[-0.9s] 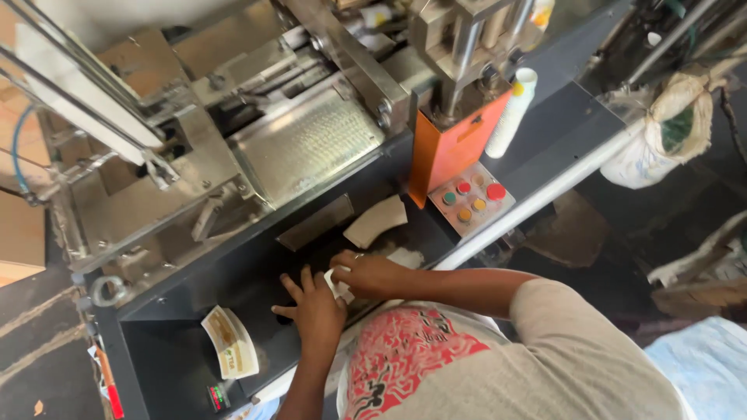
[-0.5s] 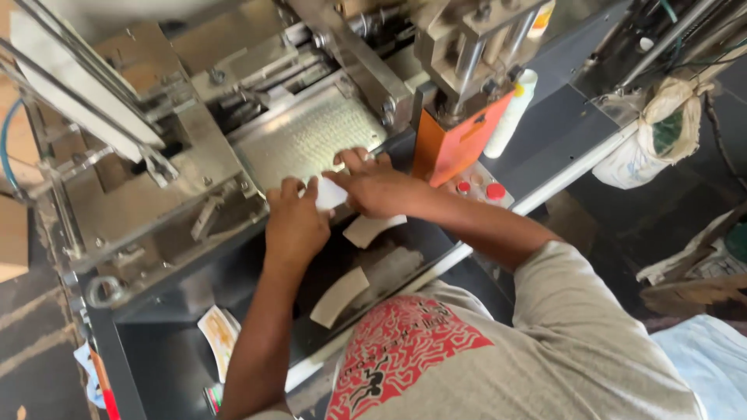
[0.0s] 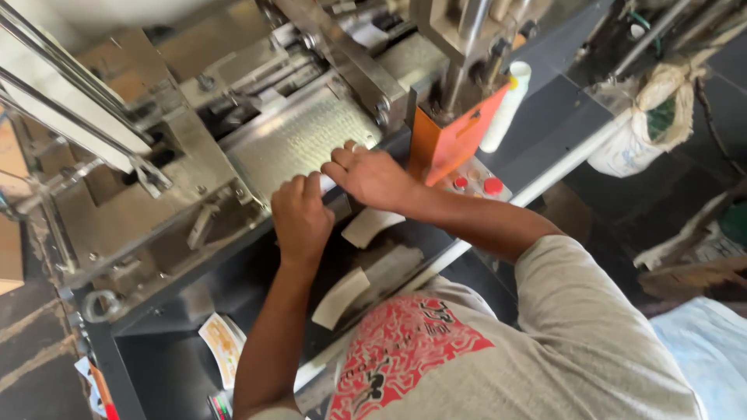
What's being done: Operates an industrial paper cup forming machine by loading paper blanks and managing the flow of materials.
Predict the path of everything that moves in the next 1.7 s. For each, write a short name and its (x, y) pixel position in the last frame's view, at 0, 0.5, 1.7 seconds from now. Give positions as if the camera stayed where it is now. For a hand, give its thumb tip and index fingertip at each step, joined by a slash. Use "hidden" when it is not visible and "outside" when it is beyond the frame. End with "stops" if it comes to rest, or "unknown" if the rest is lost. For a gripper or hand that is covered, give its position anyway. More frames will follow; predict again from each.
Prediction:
curved white paper cup blank: (327, 183) (378, 269) (331, 222)
left hand: (318, 201)/(320, 180) (366, 277)/(355, 265) (327, 241)/(312, 206)
right hand: (343, 183)/(330, 171) (384, 270)/(380, 239) (351, 224)/(325, 193)

